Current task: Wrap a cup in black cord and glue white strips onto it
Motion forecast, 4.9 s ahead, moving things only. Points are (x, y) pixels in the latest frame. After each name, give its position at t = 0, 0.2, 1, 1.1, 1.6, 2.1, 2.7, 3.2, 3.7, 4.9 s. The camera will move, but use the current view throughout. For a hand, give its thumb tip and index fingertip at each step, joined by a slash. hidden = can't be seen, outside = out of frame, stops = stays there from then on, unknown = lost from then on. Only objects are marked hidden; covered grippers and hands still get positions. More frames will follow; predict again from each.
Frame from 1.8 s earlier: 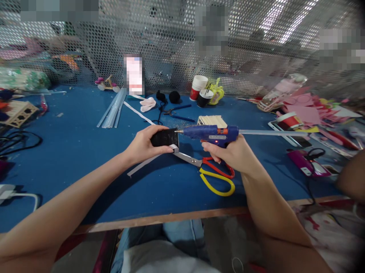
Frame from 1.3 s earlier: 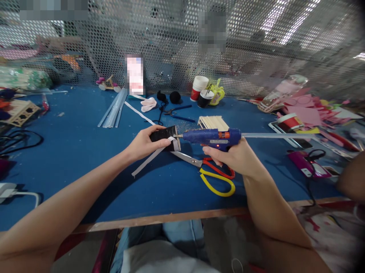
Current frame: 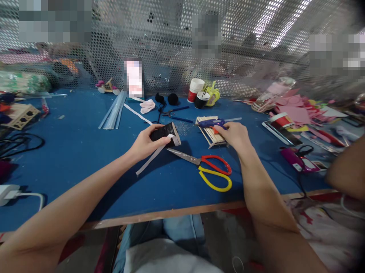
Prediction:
black cord-wrapped cup: (166, 134) (167, 135) (182, 129) (182, 130) (176, 141) (172, 152) (172, 159) (171, 167) (170, 155) (170, 149)
white ribbon strip: (153, 156) (154, 157) (175, 140) (175, 137) (173, 137) (173, 143) (173, 147) (174, 152) (172, 148) (169, 143)
left hand: (170, 139)/(166, 129) (171, 139)/(167, 129) (180, 153)/(171, 127) (176, 150)/(175, 130) (169, 133)/(166, 136) (167, 136)/(163, 139) (168, 143)/(161, 146) (170, 146)/(180, 146) (166, 140)/(177, 134) (175, 159)/(176, 129)
right hand: (215, 126)/(220, 131) (203, 130)/(206, 127) (190, 133)/(187, 134) (189, 135)/(185, 135) (185, 142)/(182, 144) (183, 150)/(182, 150) (183, 156)/(182, 156) (184, 159)/(182, 160) (182, 159)/(180, 151) (180, 149)/(181, 153)

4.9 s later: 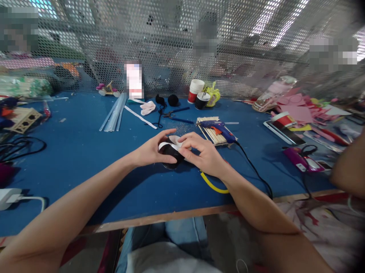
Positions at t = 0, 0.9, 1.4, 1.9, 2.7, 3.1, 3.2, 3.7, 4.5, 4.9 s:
black cord-wrapped cup: (171, 151) (181, 138) (176, 140) (176, 143) (174, 141) (171, 138) (171, 137) (173, 144) (178, 147) (175, 145)
white ribbon strip: (170, 145) (172, 137) (166, 138) (165, 130) (174, 119) (180, 122) (180, 121) (163, 135) (169, 157) (169, 154)
left hand: (176, 161)/(177, 130) (158, 122)/(169, 125) (173, 139)/(177, 139) (172, 137)/(180, 146) (175, 142)/(175, 138) (176, 150)/(171, 127) (176, 150)/(171, 126) (174, 143)/(172, 142) (181, 166)/(181, 155) (176, 146)/(173, 133)
right hand: (181, 151)/(182, 154) (192, 131)/(191, 136) (195, 134)/(184, 140) (192, 136)/(188, 142) (187, 138)/(186, 141) (183, 144)/(184, 142) (182, 146)/(185, 146) (178, 149)/(180, 149) (180, 144)/(179, 146) (179, 146)/(178, 147)

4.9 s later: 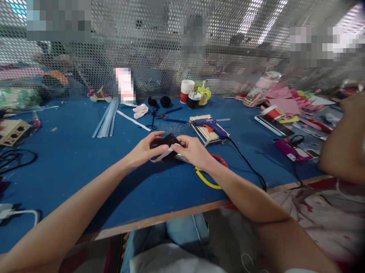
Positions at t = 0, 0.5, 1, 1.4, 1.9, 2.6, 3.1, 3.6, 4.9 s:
black cord-wrapped cup: (168, 146) (162, 140) (164, 143) (164, 142) (157, 143) (154, 142) (156, 142) stops
blue hot glue gun: (210, 124) (207, 121) (209, 123) (210, 119) (201, 130) (201, 141) (202, 137) (203, 135) (205, 134)
white ribbon strip: (163, 155) (168, 143) (170, 148) (170, 148) (161, 143) (158, 140) (160, 143) stops
left hand: (168, 146)/(166, 134) (167, 147)/(162, 134) (167, 151)/(164, 134) (166, 149)/(165, 135) (158, 143)/(161, 134) (155, 140)/(158, 133) (157, 143)/(159, 133) stops
right hand: (172, 146)/(171, 147) (208, 121)/(208, 120) (212, 126)/(215, 133) (215, 124)/(216, 123) (196, 142)/(194, 142) (195, 150)/(194, 149) (195, 148)/(197, 149) (195, 145)/(199, 149) (197, 145)/(207, 151)

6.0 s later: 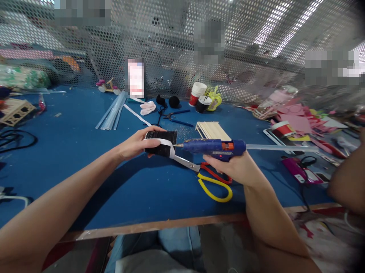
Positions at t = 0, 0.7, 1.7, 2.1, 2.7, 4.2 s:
black cord-wrapped cup: (161, 143) (164, 145) (165, 141) (170, 144) (179, 150) (173, 173)
blue hot glue gun: (217, 148) (217, 140) (214, 127) (218, 133) stops
white ribbon strip: (166, 142) (168, 150) (170, 145) (174, 139) (178, 146) (174, 160)
left hand: (162, 142)/(166, 134) (163, 150)/(168, 134) (164, 146)/(169, 130) (170, 141)/(171, 134) (172, 146)/(173, 146) (172, 156)/(177, 152)
right hand: (204, 157)/(212, 164) (204, 148)/(210, 155) (212, 128)/(218, 130) (182, 145)/(182, 142) (186, 149)/(186, 151) (186, 169)/(185, 169)

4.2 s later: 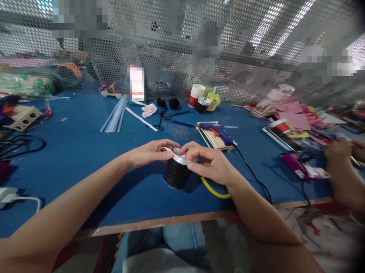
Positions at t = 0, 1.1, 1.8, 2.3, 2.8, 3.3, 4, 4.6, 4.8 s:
black cord-wrapped cup: (177, 170) (173, 156) (176, 158) (177, 155) (176, 160) (174, 161) (175, 156) (177, 156) (177, 153)
white ribbon strip: (178, 158) (172, 148) (175, 147) (176, 145) (176, 148) (177, 149) (176, 142) (179, 137) (179, 135)
left hand: (176, 154)/(180, 150) (181, 152)/(176, 145) (173, 141)/(166, 143) (172, 139)/(163, 141) (174, 142)/(165, 145) (175, 140)/(180, 150) (179, 146)/(178, 144) (179, 146)/(180, 149) (182, 152)/(180, 148)
right hand: (189, 166)/(188, 166) (185, 153)/(184, 155) (186, 155)/(185, 156) (186, 150)/(185, 152) (185, 154)/(184, 156) (186, 155)/(184, 157) (182, 150)/(184, 156) (187, 146)/(187, 152) (188, 146)/(187, 152)

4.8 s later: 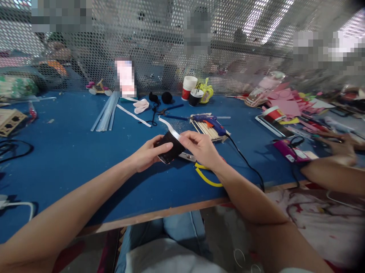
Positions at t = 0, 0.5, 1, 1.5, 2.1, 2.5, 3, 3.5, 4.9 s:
black cord-wrapped cup: (169, 147) (168, 143) (165, 144) (162, 149) (160, 149) (162, 144) (163, 147) (161, 150) (166, 157)
white ribbon strip: (171, 128) (172, 128) (168, 140) (167, 143) (165, 139) (167, 137) (169, 139) (168, 142) (175, 150)
left hand: (174, 145)/(173, 141) (175, 154)/(169, 135) (164, 134)/(161, 136) (165, 134)/(161, 138) (167, 139)/(171, 141) (172, 146)/(169, 133) (166, 137)/(164, 138) (167, 138)/(163, 139) (170, 138)/(176, 147)
right hand: (179, 139)/(180, 145) (177, 141)/(179, 147) (173, 147)/(173, 148) (172, 151)/(173, 154) (172, 154)/(172, 156) (174, 149)/(172, 151) (173, 147)/(173, 149) (172, 152)/(173, 154) (181, 137)/(176, 152)

